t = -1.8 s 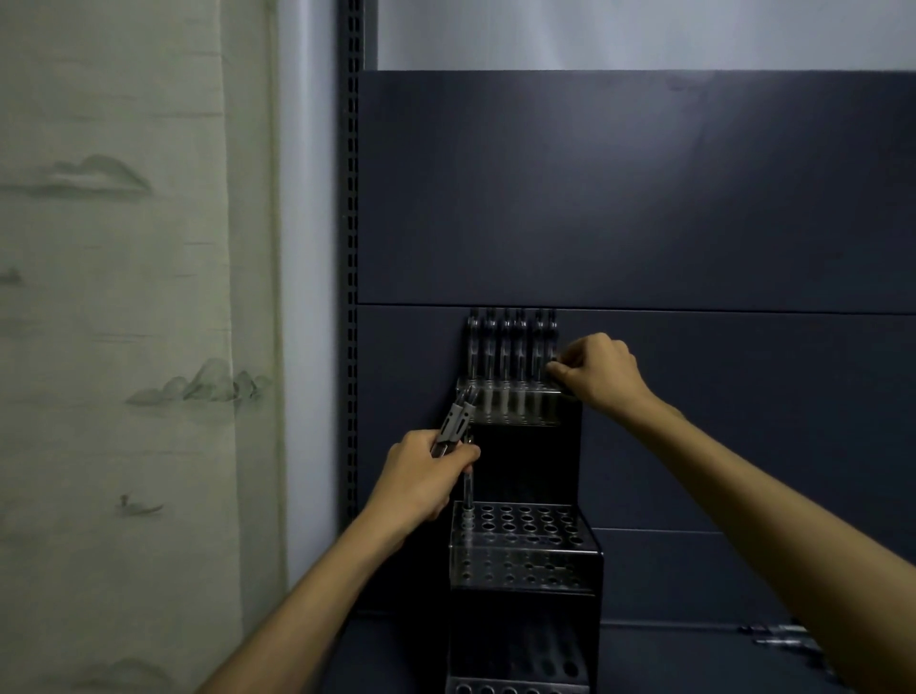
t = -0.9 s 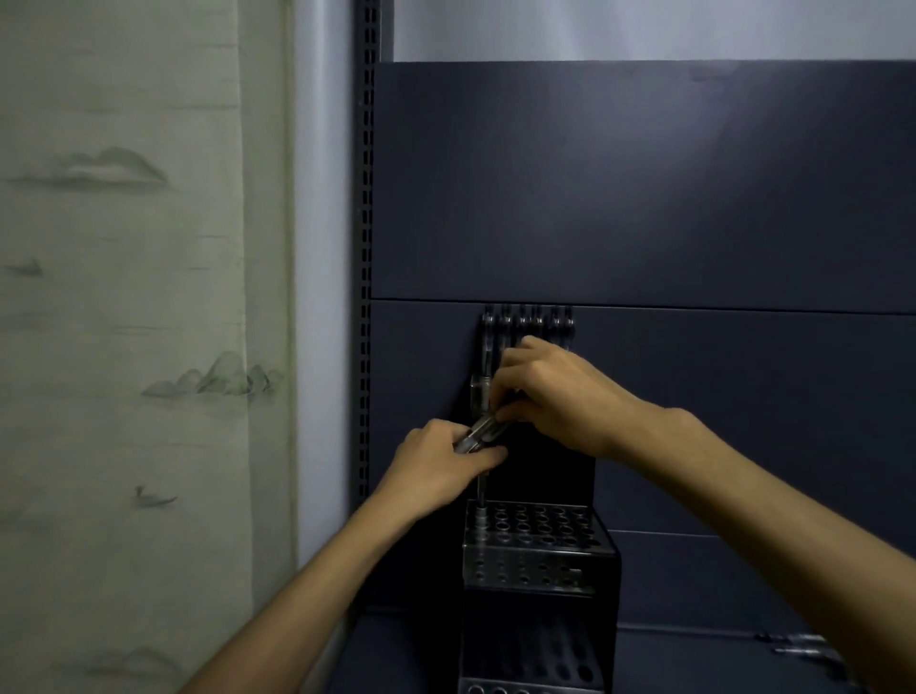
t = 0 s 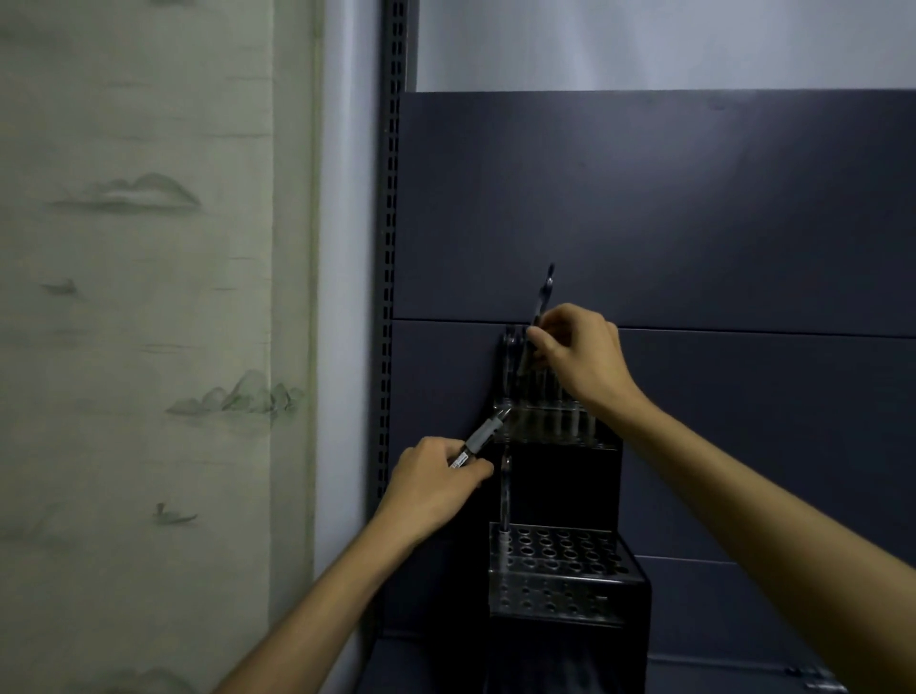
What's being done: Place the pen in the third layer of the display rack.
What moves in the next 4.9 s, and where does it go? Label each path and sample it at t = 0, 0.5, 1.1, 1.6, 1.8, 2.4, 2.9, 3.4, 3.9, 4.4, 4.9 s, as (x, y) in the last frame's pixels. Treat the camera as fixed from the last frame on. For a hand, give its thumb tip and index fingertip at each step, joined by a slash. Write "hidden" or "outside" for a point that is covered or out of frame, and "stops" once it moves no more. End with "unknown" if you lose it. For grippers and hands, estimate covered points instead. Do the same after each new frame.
small bunch of gel pens: (477, 441) (469, 445) (473, 450) (477, 460) (473, 459) (491, 448) hidden hidden hidden hidden hidden
black gel pen: (537, 318) (515, 334) (509, 378) (514, 375) (514, 375) (514, 375) hidden hidden hidden hidden hidden
black gel pen: hidden hidden hidden hidden hidden (510, 459) (572, 310) (536, 340) (526, 376) (528, 378) hidden
black gel pen: hidden hidden hidden hidden hidden hidden (478, 447) (461, 443) (473, 450) (488, 449) (503, 454)
left hand: (490, 461)/(470, 486) (480, 466)/(462, 489) (484, 471)/(468, 493) (486, 479)/(471, 502) (495, 464)/(481, 488) (506, 461)/(485, 490) (487, 467)/(463, 489) (469, 460)/(440, 481) (479, 468)/(455, 490) (490, 469)/(467, 486) (514, 471)/(503, 478)
right hand: (528, 326)/(535, 329) (515, 340)/(517, 340) (504, 385)/(511, 383) (525, 360)/(516, 352) (484, 457)/(471, 448) (520, 468)/(514, 458) (561, 321)/(566, 322) (532, 344)/(539, 339) (523, 380)/(528, 380) (541, 363)/(536, 358) (513, 456)/(500, 449)

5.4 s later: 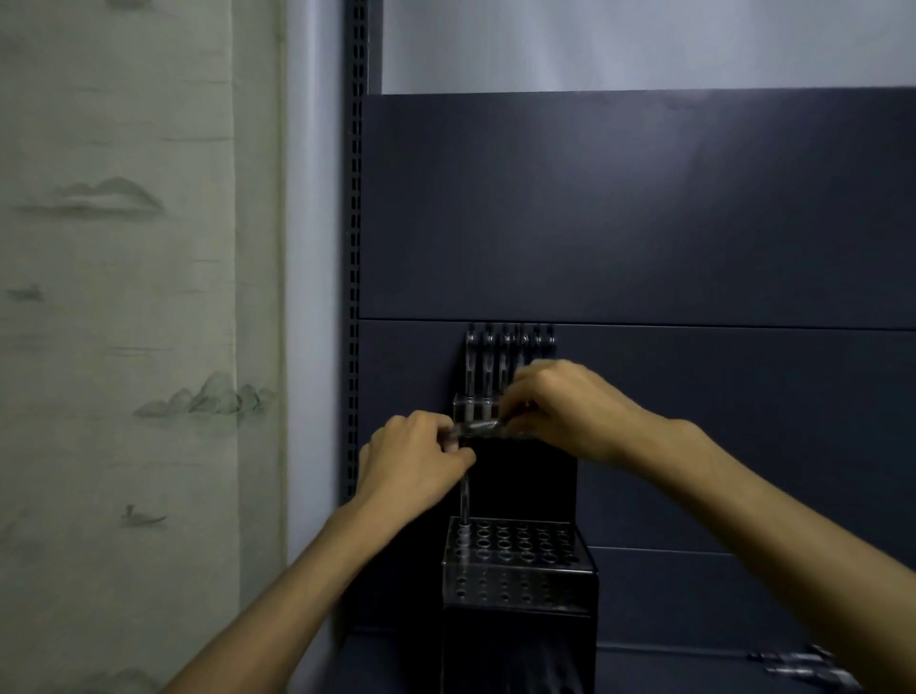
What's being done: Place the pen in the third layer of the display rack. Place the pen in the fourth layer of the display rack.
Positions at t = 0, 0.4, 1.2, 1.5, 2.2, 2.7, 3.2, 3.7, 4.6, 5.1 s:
black gel pen: (490, 425) (545, 311) (512, 340) (500, 362) (503, 378) hidden hidden hidden hidden hidden
left hand: (468, 446)/(450, 456) (464, 449)/(447, 464) (459, 458)/(445, 475) (456, 464)/(441, 479) (482, 467)/(472, 466) (696, 527)/(674, 483) (836, 570)/(794, 521) (909, 624)/(869, 583) outside/(850, 670) outside/(850, 655)
right hand: (505, 422)/(498, 415) (536, 322)/(546, 326) (504, 349)/(513, 351) (495, 370)/(507, 370) (532, 392)/(539, 391) (721, 513)/(719, 491) (858, 556)/(842, 529) outside outside outside

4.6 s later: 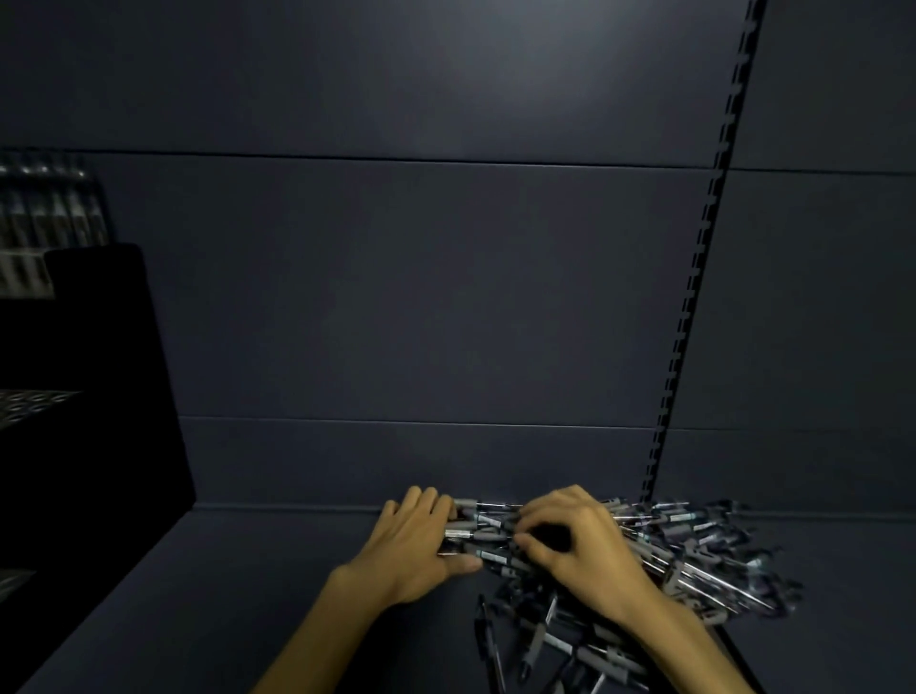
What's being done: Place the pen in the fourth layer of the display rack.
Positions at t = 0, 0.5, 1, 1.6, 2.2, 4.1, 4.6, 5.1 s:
bunch of gel pens: (472, 531) (472, 531) (474, 534) (465, 534) (436, 530) (450, 506) (452, 506) (429, 498)
left hand: (482, 557)/(454, 521) (478, 544)/(461, 509) (456, 545)/(452, 513) (451, 555)/(439, 527) (434, 545)/(413, 531) unknown
right hand: (513, 539)/(513, 533) (511, 540)/(516, 539) (497, 572)/(510, 536) (497, 565)/(511, 535) (519, 524)/(517, 536) (433, 494)/(431, 459) (438, 504)/(427, 470) (443, 497)/(436, 453)

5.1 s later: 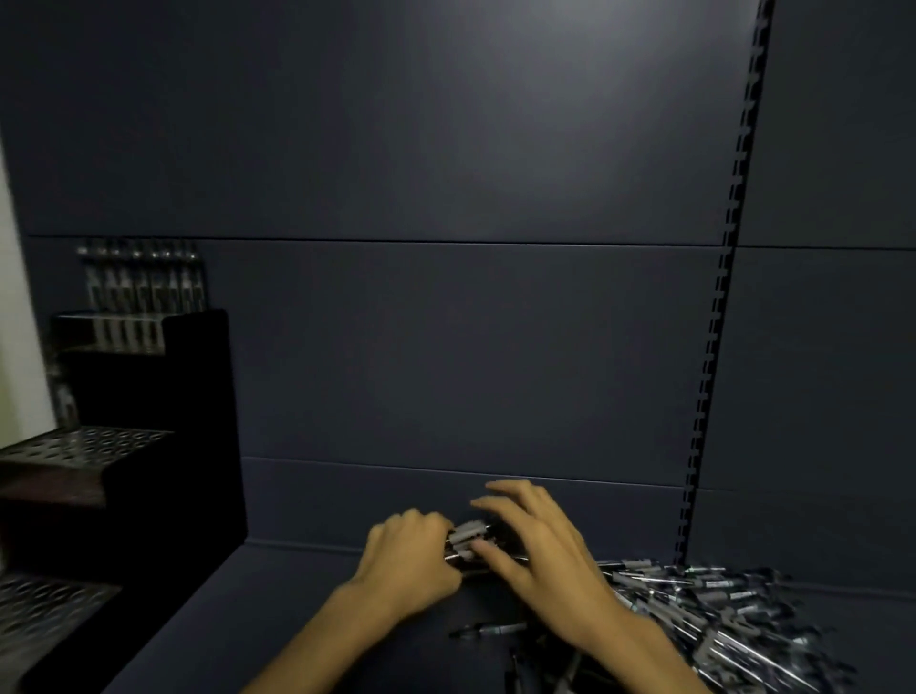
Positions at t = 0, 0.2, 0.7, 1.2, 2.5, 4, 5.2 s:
bunch of gel pens: (459, 542) (408, 533) (247, 473) (187, 434) (37, 373) (45, 389) (39, 376)
black gel pen: hidden hidden hidden hidden (142, 238) (85, 291) hidden
left hand: (454, 564)/(456, 548) (394, 546)/(401, 522) (250, 472)/(260, 448) (160, 441)/(180, 420) (5, 386)/(21, 383) (9, 403)/(29, 392) (20, 383)/(19, 388)
right hand: (473, 542)/(467, 500) (412, 536)/(407, 516) (241, 467)/(236, 458) (206, 422)/(199, 420) (129, 257)/(154, 251) (71, 292)/(83, 295) (127, 301)/(124, 299)

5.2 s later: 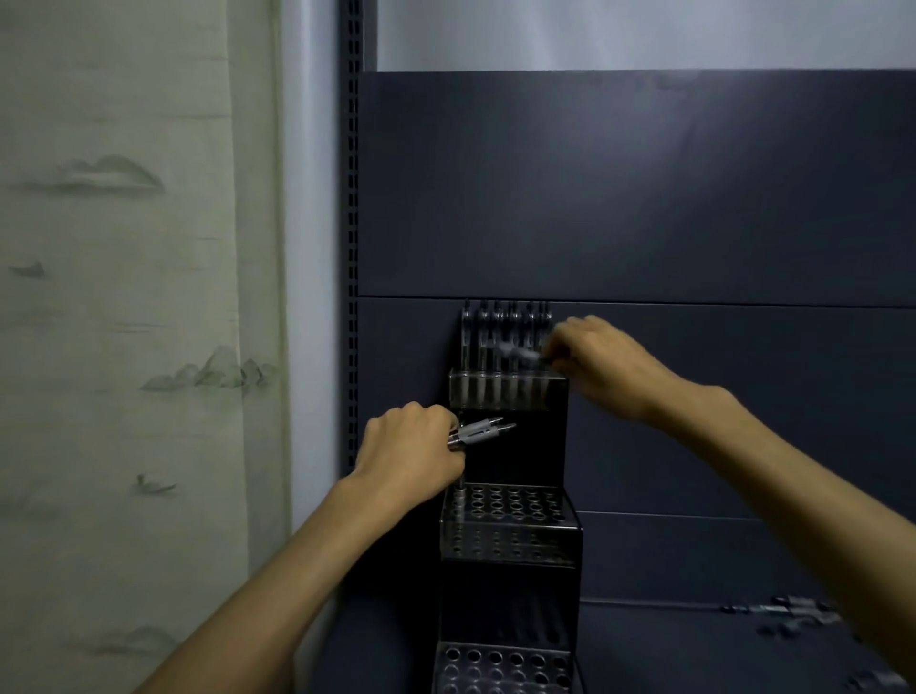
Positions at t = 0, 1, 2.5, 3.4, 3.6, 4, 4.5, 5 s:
bunch of gel pens: (469, 434) (472, 434) (489, 451) (486, 439) (483, 437) (481, 434) (478, 436) (475, 442)
black gel pen: (530, 355) (530, 333) (532, 351) hidden hidden hidden hidden hidden
black gel pen: hidden hidden hidden (570, 284) (564, 303) (558, 308) (544, 352) hidden
left hand: (453, 440)/(448, 445) (453, 438)/(450, 441) (476, 451)/(470, 447) (467, 436)/(455, 449) (460, 433)/(449, 447) (461, 431)/(451, 443) (457, 430)/(448, 446) (456, 441)/(446, 451)
right hand: (553, 361)/(552, 359) (526, 342)/(534, 336) (523, 429)/(510, 434) (568, 293)/(570, 295) (560, 310)/(564, 312) (551, 315)/(557, 318) (544, 354)/(551, 359) (503, 341)/(504, 343)

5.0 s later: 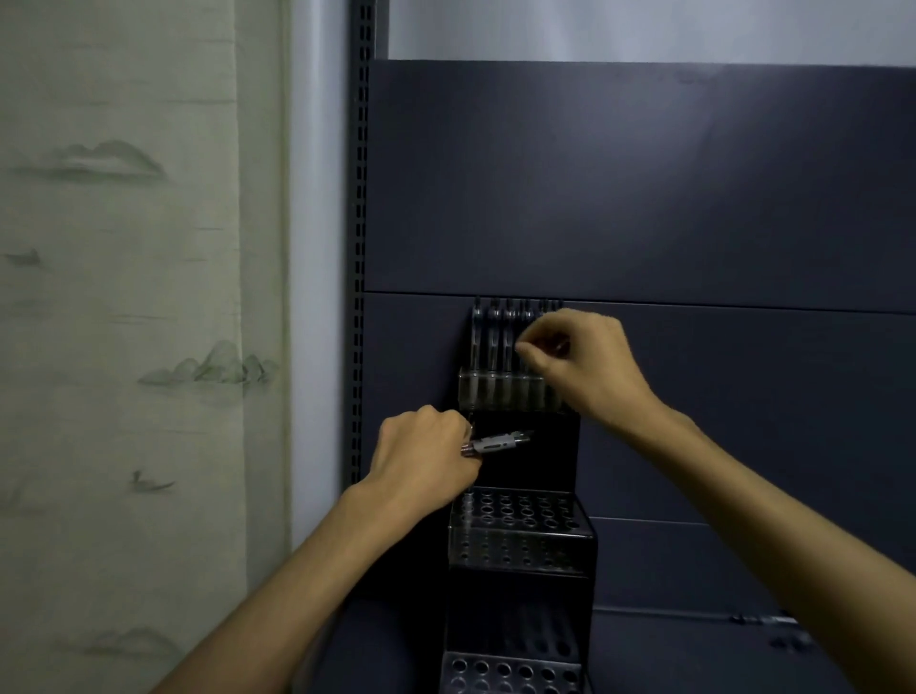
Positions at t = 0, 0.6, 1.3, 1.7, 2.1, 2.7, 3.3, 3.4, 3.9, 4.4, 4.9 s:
bunch of gel pens: (485, 445) (471, 452) (457, 444) hidden hidden hidden hidden hidden hidden hidden hidden
black gel pen: hidden hidden (497, 453) (515, 438) (505, 285) (480, 331) (475, 350) stops
black gel pen: hidden hidden hidden (447, 444) (442, 453) (444, 451) (445, 454) (442, 456) (462, 454) (516, 402) (519, 291)
left hand: (465, 444)/(456, 453) (458, 448)/(448, 451) (439, 438)/(433, 445) (429, 430)/(416, 448) (425, 442)/(420, 453) (426, 442)/(420, 452) (428, 447)/(416, 461) (424, 450)/(411, 462) (462, 444)/(436, 455) (431, 434)/(426, 444) (434, 442)/(426, 455)
right hand: (517, 341)/(517, 342) (512, 436)/(500, 447) (514, 475)/(507, 449) (529, 449)/(524, 448) (493, 304)/(507, 303) (467, 347)/(483, 344) (471, 351)/(482, 356) (463, 366)/(468, 370) (475, 470)/(472, 453) (528, 410)/(520, 404) (510, 305)/(519, 307)

